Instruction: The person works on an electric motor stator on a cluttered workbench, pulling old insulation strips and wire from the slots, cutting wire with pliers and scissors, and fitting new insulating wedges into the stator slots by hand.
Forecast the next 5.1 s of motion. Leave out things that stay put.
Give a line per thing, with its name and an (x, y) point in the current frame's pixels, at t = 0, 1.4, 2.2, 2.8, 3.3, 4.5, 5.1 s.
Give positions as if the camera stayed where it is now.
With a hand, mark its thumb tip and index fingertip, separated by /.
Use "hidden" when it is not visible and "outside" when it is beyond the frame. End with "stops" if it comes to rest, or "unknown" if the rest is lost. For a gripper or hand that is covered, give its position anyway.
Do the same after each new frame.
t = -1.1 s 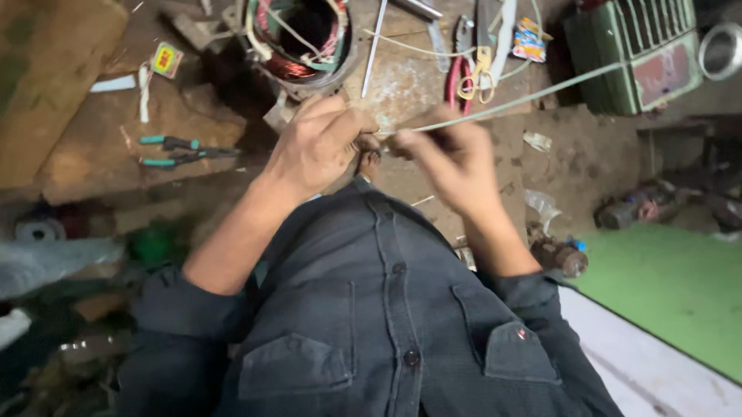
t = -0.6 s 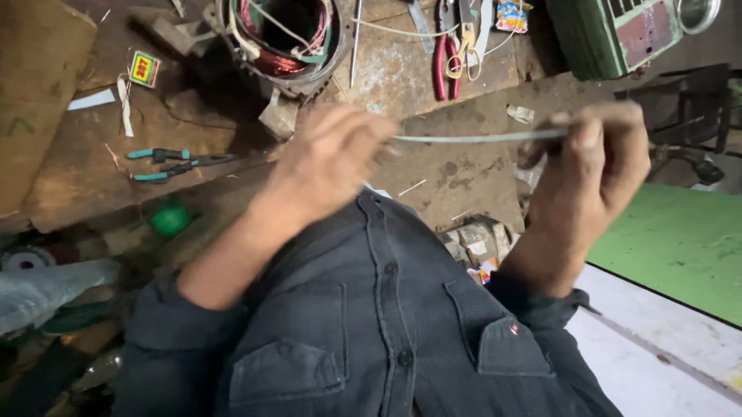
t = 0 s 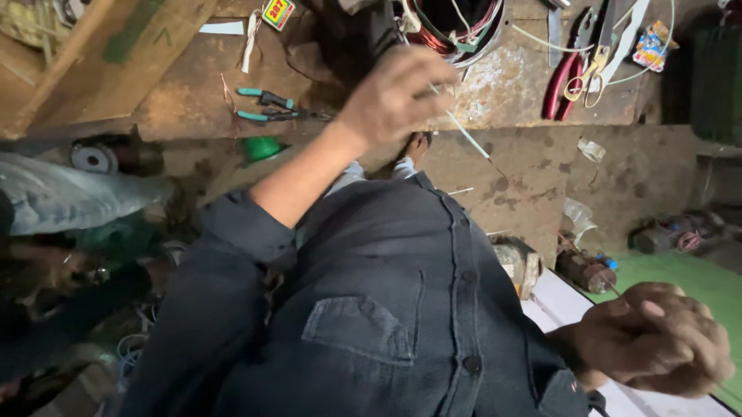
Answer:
pale blue insulation sleeve: (454, 122) (402, 85) (424, 93) (478, 117) (425, 66) (568, 119) (568, 119)
long cream insulation sleeve: (547, 44) outside (506, 98) (558, 100) (594, 101) hidden outside
brass-handled scissors: (598, 58) (598, 58) (598, 58) (598, 58) (598, 58) (656, 86) (556, 108)
thin copper wire: (501, 173) (535, 229) (535, 229) (558, 182) hidden hidden hidden
left hand: (452, 100)/(457, 96) (375, 164)/(364, 151) (419, 122)/(444, 101) (463, 119)/(466, 97) (484, 136)/(490, 124) unknown
right hand: (683, 348)/(677, 316) outside (523, 117)/(527, 96) (496, 141)/(499, 110) (499, 144)/(523, 126) (636, 118)/(627, 127) (535, 151)/(537, 157)

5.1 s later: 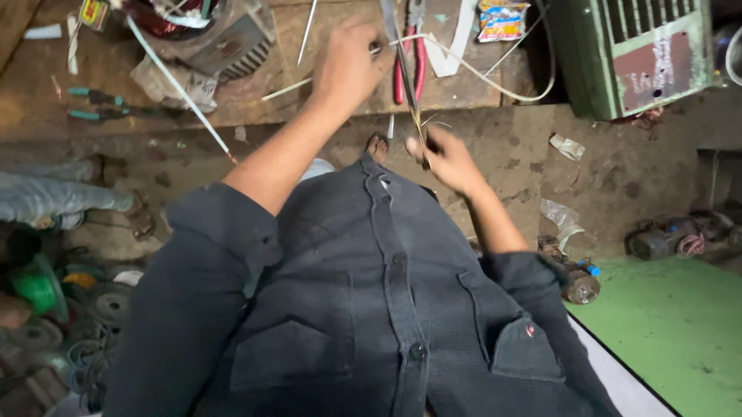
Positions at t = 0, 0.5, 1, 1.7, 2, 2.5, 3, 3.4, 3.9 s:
long cream insulation sleeve: (464, 64) (445, 120) stops
short cream sleeve piece: hidden hidden hidden (585, 107) (608, 157) (629, 183) (624, 161) (618, 158) (580, 162)
brass-handled scissors: (410, 95) (390, 72) (355, 19) stops
thin copper wire: hidden hidden hidden (157, 181) (174, 186) (186, 204) (198, 200) (201, 201) hidden
left hand: (390, 45)/(382, 37) (356, 23)/(351, 11) (380, 177)/(384, 154) (371, 151)/(384, 142) (380, 155)/(387, 137) (416, 162)/(444, 147) (413, 158)/(450, 146) (406, 159)/(445, 147) (374, 146)/(393, 124)
right hand: (410, 144)/(423, 152) (388, 97)/(395, 112) (414, 110)/(403, 111) (488, 128)/(510, 112) (513, 166)/(540, 137) (532, 178)/(562, 155) (526, 171)/(552, 147) (523, 173)/(544, 151) (449, 140)/(468, 132)

